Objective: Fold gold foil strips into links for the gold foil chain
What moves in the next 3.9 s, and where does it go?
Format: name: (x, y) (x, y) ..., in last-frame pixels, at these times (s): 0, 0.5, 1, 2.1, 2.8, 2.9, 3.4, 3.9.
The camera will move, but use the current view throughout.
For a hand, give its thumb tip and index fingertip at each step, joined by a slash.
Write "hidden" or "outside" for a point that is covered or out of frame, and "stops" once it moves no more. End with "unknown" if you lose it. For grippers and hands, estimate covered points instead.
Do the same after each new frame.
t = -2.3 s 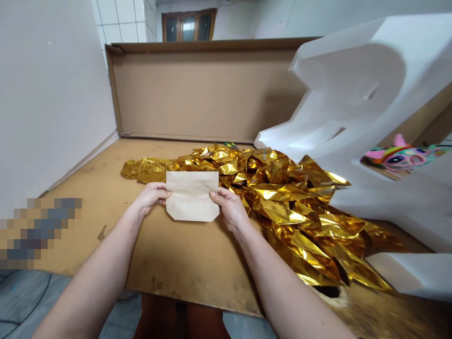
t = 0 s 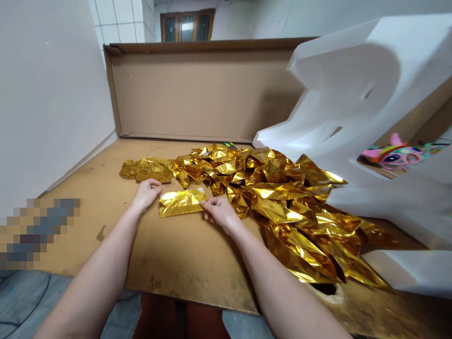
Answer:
left hand: (164, 187)/(162, 186) (189, 224)/(195, 211) (187, 228)/(192, 205) (175, 211)/(178, 214) (171, 209)/(167, 205) (169, 209)/(165, 203) (168, 208)/(167, 199) (167, 208)/(173, 196)
right hand: (194, 200)/(206, 212) (200, 204)/(202, 213) (181, 215)/(181, 201) (191, 221)/(191, 205) (190, 219)/(186, 212) (193, 216)/(190, 218) (200, 209)/(198, 197) (203, 208)/(197, 190)

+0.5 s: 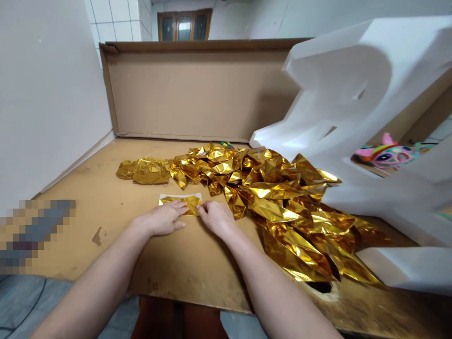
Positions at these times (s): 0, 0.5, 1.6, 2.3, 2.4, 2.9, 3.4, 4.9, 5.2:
left hand: (186, 224)/(192, 211) (184, 228)/(189, 205) (173, 211)/(175, 214) (168, 209)/(164, 205) (166, 209)/(162, 204) (165, 208)/(165, 199) (165, 208)/(170, 196) (180, 215)/(180, 220) (176, 217)/(174, 221)
right hand: (197, 204)/(200, 213) (178, 215)/(178, 201) (188, 221)/(188, 205) (187, 220)/(184, 212) (190, 217)/(188, 218) (198, 209)/(195, 197) (200, 207)/(195, 190) (180, 226)/(180, 216) (181, 224)/(184, 219)

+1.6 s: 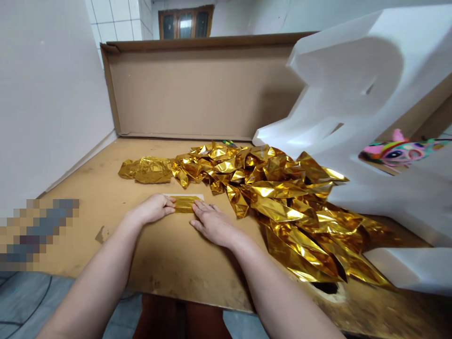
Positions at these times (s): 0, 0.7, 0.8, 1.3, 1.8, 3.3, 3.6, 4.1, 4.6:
left hand: (175, 211)/(177, 213) (170, 209)/(166, 204) (168, 208)/(164, 203) (167, 207)/(167, 199) (167, 208)/(172, 195) (183, 214)/(183, 219) (178, 216)/(176, 220) (166, 212)/(164, 216) (176, 215)/(176, 219)
right hand: (190, 220)/(190, 204) (189, 219)/(186, 211) (192, 216)/(190, 217) (200, 208)/(197, 196) (202, 207)/(197, 189) (182, 225)/(182, 215) (183, 223)/(186, 218) (192, 224)/(195, 224) (188, 222)/(193, 214)

